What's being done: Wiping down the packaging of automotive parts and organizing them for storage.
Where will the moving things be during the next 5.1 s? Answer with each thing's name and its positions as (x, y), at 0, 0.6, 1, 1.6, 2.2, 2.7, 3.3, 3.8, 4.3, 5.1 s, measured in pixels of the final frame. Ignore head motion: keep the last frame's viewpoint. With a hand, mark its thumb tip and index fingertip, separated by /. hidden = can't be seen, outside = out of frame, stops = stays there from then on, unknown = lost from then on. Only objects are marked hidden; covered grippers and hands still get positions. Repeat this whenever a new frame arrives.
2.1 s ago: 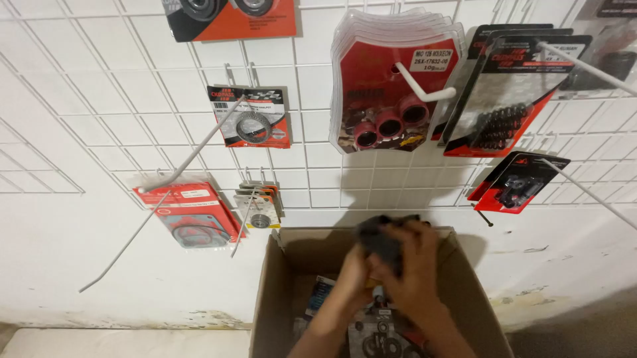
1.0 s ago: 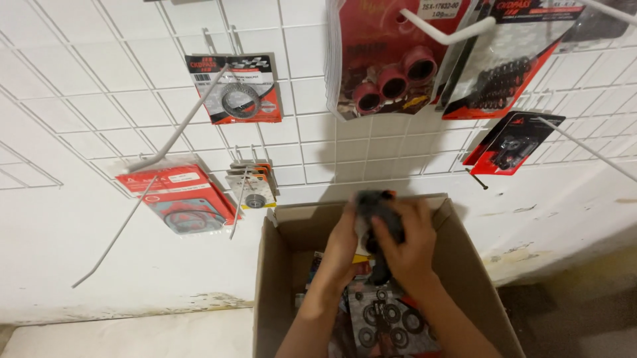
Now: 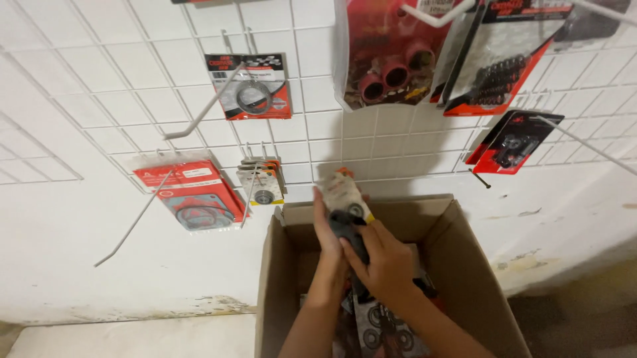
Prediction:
grey and yellow cleaning cloth: (349, 239) (377, 193) (381, 194) (399, 217) (379, 205) (400, 194) (359, 224) (378, 208) (397, 200) (398, 197)
white and yellow bearing pack: (345, 201) (363, 209) (366, 205) (369, 196) (378, 203) (375, 221) (383, 202) (373, 217) stops
left hand: (315, 191)/(346, 179) (348, 178)/(370, 180) (355, 176)/(372, 179) (354, 181)/(366, 179) (359, 207)/(364, 197) (365, 199)/(371, 187) (377, 205)/(383, 187) stops
right hand: (345, 240)/(357, 226) (371, 180)/(379, 177) (375, 181)/(386, 174) (386, 205)/(389, 182) (377, 216)/(385, 194) (392, 195)/(403, 182) (360, 235)/(367, 213) (376, 216)/(384, 202) (386, 207)/(397, 190) (389, 207)/(400, 188)

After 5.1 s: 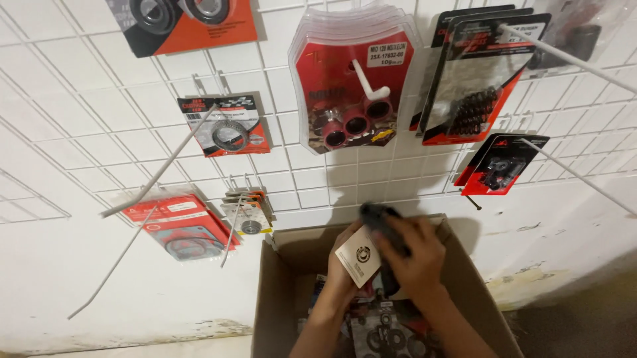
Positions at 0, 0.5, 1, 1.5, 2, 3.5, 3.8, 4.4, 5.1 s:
grey and yellow cleaning cloth: (383, 230) (378, 233) (350, 255) (357, 247) (385, 231) (390, 233) (366, 266) (388, 270) (320, 298)
white and yellow bearing pack: (361, 253) (361, 252) (376, 232) (365, 242) (359, 253) (363, 251) (347, 235) (359, 204) (259, 275)
left hand: (362, 234)/(370, 220) (366, 232)/(373, 219) (366, 231)/(374, 218) (362, 238)/(370, 225) (361, 237)/(370, 224) (357, 237)/(372, 218) (342, 221)/(344, 196) (348, 225)/(313, 190) (239, 299)/(237, 283)
right hand: (376, 240)/(385, 221) (368, 246)/(378, 225) (353, 268)/(358, 242) (357, 255)/(365, 233) (373, 236)/(387, 220) (377, 237)/(387, 229) (348, 272)/(365, 241) (387, 237)/(381, 221) (282, 290)/(278, 275)

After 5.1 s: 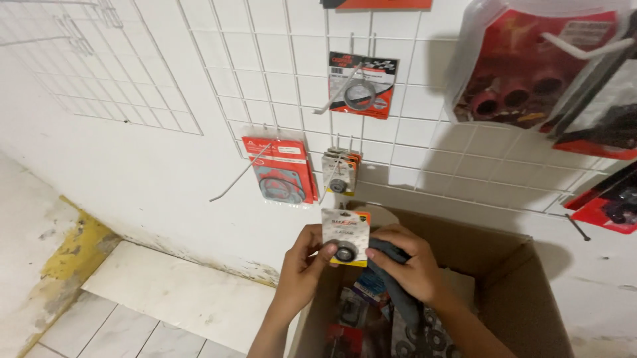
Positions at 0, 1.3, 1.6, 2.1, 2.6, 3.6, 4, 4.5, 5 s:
grey and yellow cleaning cloth: (396, 278) (390, 306) (390, 306) (390, 306) (390, 306) (473, 276) (466, 293) (483, 291) (514, 269)
white and yellow bearing pack: (345, 237) (326, 222) (333, 206) (342, 188) (346, 191) stops
red and black ring part pack: hidden hidden hidden hidden hidden hidden (408, 317) (429, 291) (466, 263)
left hand: (334, 248)/(334, 234) (313, 227)/(314, 214) (315, 206)/(320, 200) (323, 185)/(328, 182) (326, 222)/(319, 212) (405, 306)/(401, 294) (422, 316)/(412, 311) (439, 275)/(437, 267) (492, 238)/(474, 216)
right hand: (371, 256)/(370, 241) (342, 225)/(338, 221) (346, 208)/(348, 205) (353, 191)/(356, 188) (382, 243)/(385, 238) (464, 276)/(479, 272) (465, 295)/(473, 287) (481, 288)/(481, 273) (500, 249)/(495, 234)

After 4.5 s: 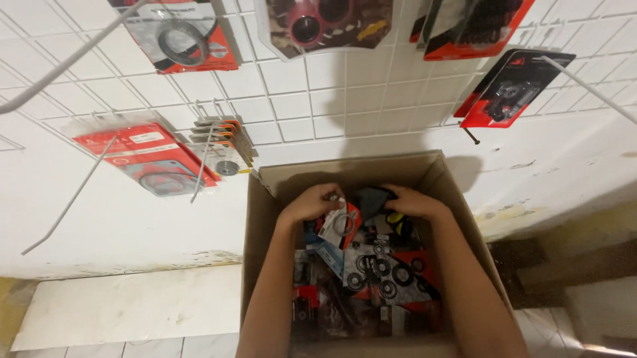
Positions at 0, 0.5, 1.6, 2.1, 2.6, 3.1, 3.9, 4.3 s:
grey and yellow cleaning cloth: (380, 207) (387, 181) (359, 164) (355, 168) (400, 148) (367, 167) (368, 173) (372, 163)
red and black ring part pack: (339, 223) (351, 189) (354, 179) (372, 153) (363, 168) (364, 161) (375, 155) (367, 169)
left hand: (344, 206)/(343, 198) (363, 158)/(345, 140) (323, 125)/(371, 133) (336, 136)/(374, 129) (341, 124)/(382, 124) (343, 119)/(383, 132) (353, 150)/(383, 138) (348, 154)/(380, 153)
right hand: (379, 204)/(381, 188) (376, 165)/(374, 150) (355, 186)/(347, 161) (357, 184)/(350, 166) (391, 160)/(393, 155) (368, 175)/(367, 170) (364, 185)/(366, 171) (368, 180)/(367, 165)

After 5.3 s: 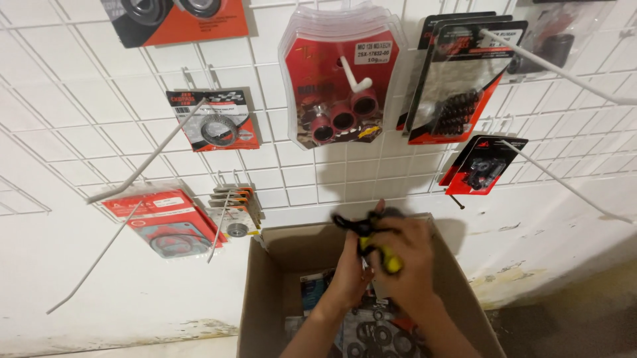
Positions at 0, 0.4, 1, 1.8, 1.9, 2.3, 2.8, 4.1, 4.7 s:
grey and yellow cleaning cloth: (376, 240) (372, 239) (400, 224) (392, 228) (371, 248) (370, 249) (352, 258) (392, 230) (382, 230)
red and black ring part pack: (366, 249) (364, 248) (372, 243) (370, 252) (364, 245) (364, 241) (339, 223) stops
left hand: (357, 225)/(384, 210) (350, 222)/(380, 207) (350, 223)/(375, 217) (356, 221)/(374, 221) (354, 218)/(383, 214) (352, 220)/(381, 213) (295, 224)/(331, 187) (319, 223)/(341, 190) (364, 231)/(346, 189)
right hand: (373, 252)/(373, 240) (369, 251)/(369, 240) (392, 236)/(395, 225) (385, 245)/(384, 235) (371, 265)/(364, 256) (364, 281)/(362, 263) (353, 277)/(350, 269) (406, 222)/(405, 211) (429, 225)/(413, 189)

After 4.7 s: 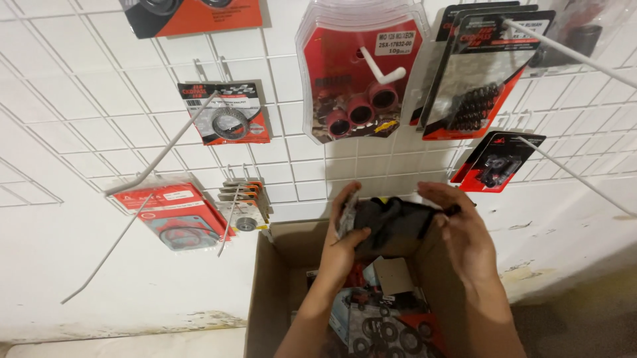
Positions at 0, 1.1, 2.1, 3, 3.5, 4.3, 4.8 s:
grey and yellow cleaning cloth: (392, 225) (377, 253) (376, 236) (384, 223) (388, 228) (395, 225) (383, 236)
red and black ring part pack: (347, 219) (348, 215) (354, 221) (367, 228) (371, 223) (369, 235) (373, 221)
left hand: (374, 226)/(355, 183) (363, 236)/(349, 191) (340, 207)/(354, 184) (345, 207)/(370, 189) (348, 207)/(379, 186) (351, 207)/(383, 190) (350, 209)/(385, 191)
right hand: (441, 220)/(424, 183) (413, 247)/(411, 226) (373, 255)/(363, 232) (388, 253)/(377, 220) (381, 260)/(368, 223) (392, 254)/(381, 217) (375, 269)/(364, 227)

